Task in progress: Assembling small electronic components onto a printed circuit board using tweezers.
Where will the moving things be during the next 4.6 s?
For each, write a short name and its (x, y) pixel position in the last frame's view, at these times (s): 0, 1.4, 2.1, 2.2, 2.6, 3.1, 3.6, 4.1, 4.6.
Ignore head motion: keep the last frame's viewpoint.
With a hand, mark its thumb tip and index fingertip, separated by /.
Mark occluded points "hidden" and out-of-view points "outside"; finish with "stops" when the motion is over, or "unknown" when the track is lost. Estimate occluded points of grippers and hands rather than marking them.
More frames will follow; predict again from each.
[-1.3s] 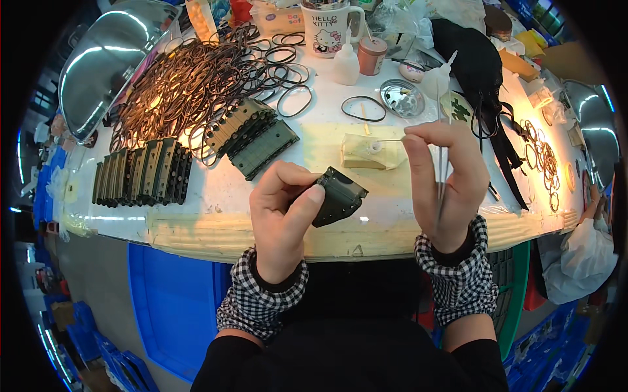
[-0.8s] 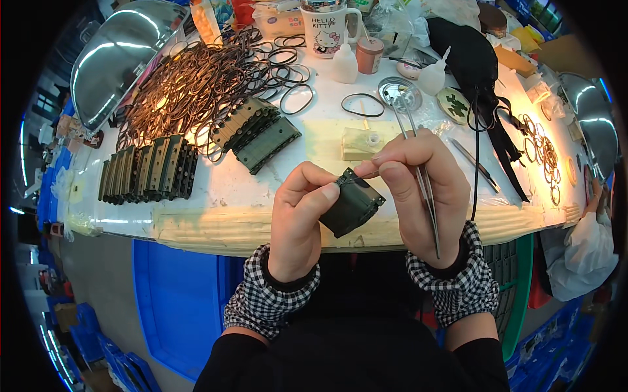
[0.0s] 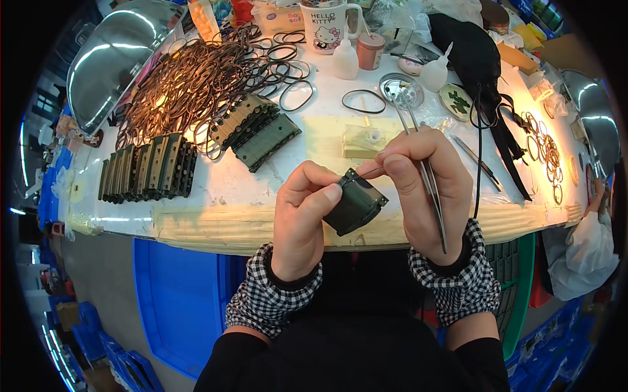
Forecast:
green toy tank chassis: (352, 202) (332, 198) (345, 202) (346, 202) (340, 199) (320, 194) (330, 210) (345, 227) (142, 165)
metal tweezers: (427, 176) (391, 186) (398, 195) (400, 190) (410, 195) (386, 211) (387, 228) (399, 239) (398, 256)
thin glue applicator stick: (368, 172) (382, 131) stops
left hand: (332, 189)/(334, 186) (331, 207)/(325, 190) (329, 216)/(335, 195) (332, 219)/(337, 193) (315, 213)/(292, 199) (322, 201)/(318, 192) (332, 218)/(325, 200) (344, 242)/(340, 217) (146, 189)/(138, 186)
right hand: (390, 158)/(387, 160) (368, 188)/(361, 167) (369, 198)/(368, 180) (368, 202)/(368, 183) (380, 209)/(373, 194) (343, 208)/(356, 187) (350, 214)/(359, 202) (353, 243)/(362, 211) (365, 258)/(369, 237)

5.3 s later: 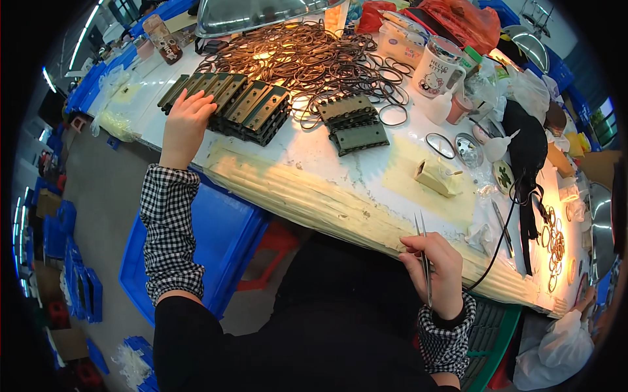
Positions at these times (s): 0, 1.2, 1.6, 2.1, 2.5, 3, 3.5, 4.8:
green toy tank chassis: hidden (323, 149) (369, 207) (382, 222) (377, 226) (409, 226) (412, 247) (408, 242)
metal tweezers: (425, 261) hidden hidden hidden hidden (552, 247) (493, 247) hidden
black rubber track loop: hidden hidden hidden hidden hidden (528, 226) (446, 249) (440, 240)
left hand: (205, 111)/(212, 103) (324, 142)/(322, 114) (370, 195)/(378, 175) (383, 212)/(393, 200) (378, 215)/(387, 202) (411, 225)/(418, 214) (411, 245)/(429, 238) (415, 239)/(429, 226)
right hand: (401, 256)/(409, 241) (559, 237)/(560, 238) (555, 219)/(556, 217) (561, 247)/(561, 250) (559, 236)/(561, 237) (539, 229)/(533, 228) (466, 242)/(454, 242) (457, 243)/(460, 238)

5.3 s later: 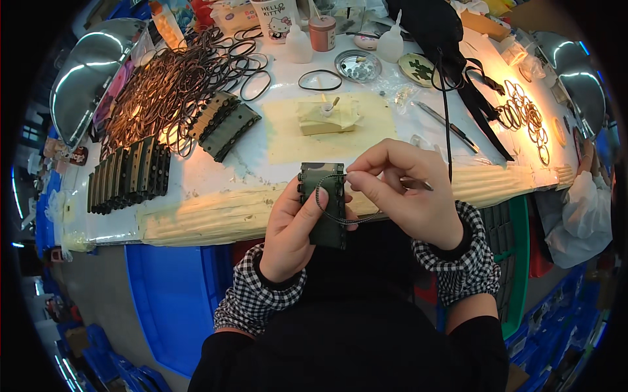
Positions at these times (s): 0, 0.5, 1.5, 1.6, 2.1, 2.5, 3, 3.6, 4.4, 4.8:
green toy tank chassis: (325, 204) (325, 202) (316, 195) (317, 195) (315, 195) (313, 191) (318, 198) (306, 184) (317, 208) (327, 215)
metal tweezers: (413, 184) (396, 177) (378, 215) (383, 208) (385, 207) (388, 207) (394, 214) (366, 238) (396, 214) (389, 229)
black rubber track loop: (343, 199) (345, 198) (325, 193) (326, 193) (314, 192) (320, 190) (338, 185) (325, 182) (334, 194) (330, 196)
left hand: (316, 195)/(333, 175) (323, 198)/(335, 178) (302, 190)/(316, 174) (301, 190)/(315, 174) (289, 185)/(314, 170) (305, 191)/(315, 167) (329, 195)/(333, 169) (311, 192)/(321, 165) (330, 194)/(328, 177) (327, 192)/(331, 176)
right hand: (358, 181)/(359, 173) (349, 179)/(355, 181) (340, 186)/(332, 173) (341, 183)/(333, 168) (336, 190)/(327, 171) (340, 191)/(334, 173) (338, 204)/(349, 202) (327, 205)/(340, 208) (339, 205)/(348, 205) (345, 204)/(352, 206)

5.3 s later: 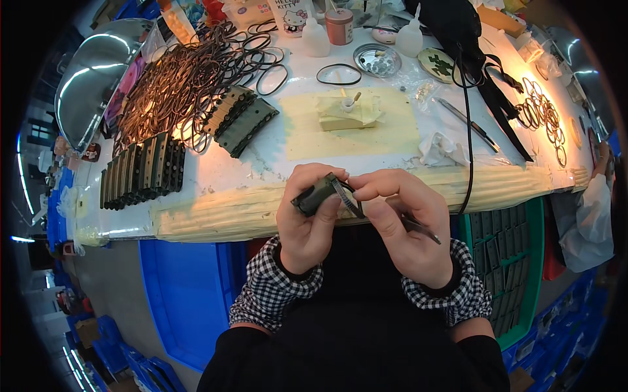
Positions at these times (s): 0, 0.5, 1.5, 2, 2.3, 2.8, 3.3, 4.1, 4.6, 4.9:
metal tweezers: (416, 226) (404, 247) (379, 272) (383, 266) (415, 248) (416, 241) (393, 259) (364, 273) (362, 276) (367, 263)
black rubber track loop: (345, 197) (335, 204) (327, 201) (329, 201) (338, 204) (353, 195) (342, 198) (332, 203) (314, 209) (323, 212)
left hand: (340, 196)/(335, 170) (321, 198)/(339, 169) (313, 192)/(335, 166) (317, 191)/(331, 168) (334, 199)/(333, 171) (350, 193)/(342, 175) (331, 203)/(342, 177) (318, 204)/(337, 194) (283, 187)/(306, 181) (306, 205)/(321, 189)
right hand: (363, 208)/(366, 197) (362, 206)/(355, 185) (360, 219)/(352, 191) (361, 213)/(351, 192) (361, 214)/(365, 196) (362, 215)/(371, 217) (346, 220)/(356, 220) (334, 225)/(345, 223) (329, 247)/(344, 237) (328, 231)/(343, 225)

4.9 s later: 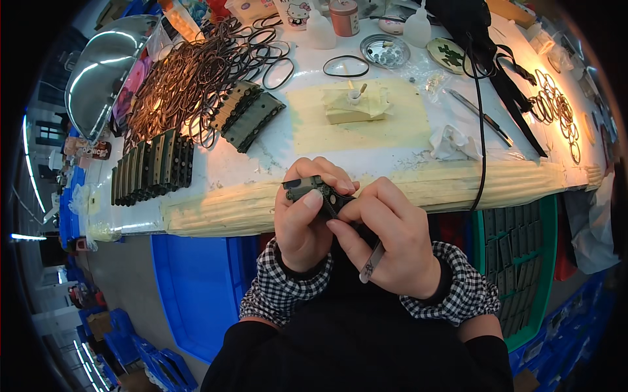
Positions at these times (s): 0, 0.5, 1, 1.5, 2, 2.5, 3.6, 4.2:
green toy tank chassis: (322, 198) (324, 200) (318, 195) (333, 200) (326, 184) (323, 195) (324, 194) (319, 177)
metal tweezers: (374, 260) (372, 266) (378, 264) (415, 217) (383, 243) (378, 260) (384, 257) (392, 250)
black rubber track loop: (330, 207) (328, 208) (336, 205) (353, 188) (341, 187) (336, 197) (323, 198) (327, 176)
left hand: (311, 199)/(328, 184) (303, 193)/(328, 186) (321, 203)/(333, 178) (352, 196)/(342, 168) (325, 184)/(344, 173) (317, 195)/(339, 188) (288, 167)/(310, 164) (287, 150)/(309, 143)
right hand: (334, 227)/(349, 221) (341, 229)/(349, 227) (341, 230)/(351, 225) (355, 208)/(368, 201) (347, 207)/(362, 202) (338, 216)/(353, 212) (351, 233)/(355, 217) (363, 214)/(364, 206)

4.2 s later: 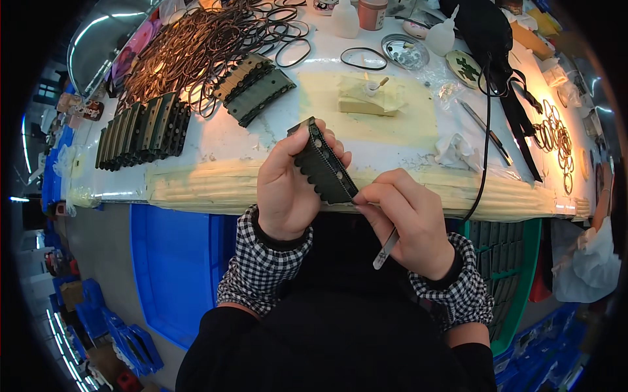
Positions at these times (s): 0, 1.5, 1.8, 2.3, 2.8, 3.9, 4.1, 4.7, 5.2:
green toy tank chassis: (323, 163) (324, 163) (326, 163) (323, 168) (317, 169) (334, 189) (333, 191) (324, 188) (326, 191)
metal tweezers: (388, 247) (371, 258) (361, 240) (400, 239) (366, 260) (399, 281) (403, 280) (421, 247) (416, 222)
black rubber track loop: (332, 163) (331, 157) (336, 154) (330, 161) (326, 159) (334, 189) (335, 191) (351, 192) (352, 189)
left hand: (295, 129)/(319, 126) (291, 125)/(314, 119) (299, 133)/(320, 126) (284, 133)/(310, 123) (279, 138)/(307, 126) (298, 148)/(322, 148) (297, 154)/(321, 153) (344, 196)/(345, 177) (345, 196)/(350, 180)
right hand: (362, 207)/(366, 199) (354, 202)/(364, 190) (359, 187)/(368, 179) (357, 205)/(369, 194) (358, 201)/(366, 189) (358, 239)/(366, 214) (360, 241)/(364, 221) (367, 211)/(373, 201) (359, 203)/(367, 200)

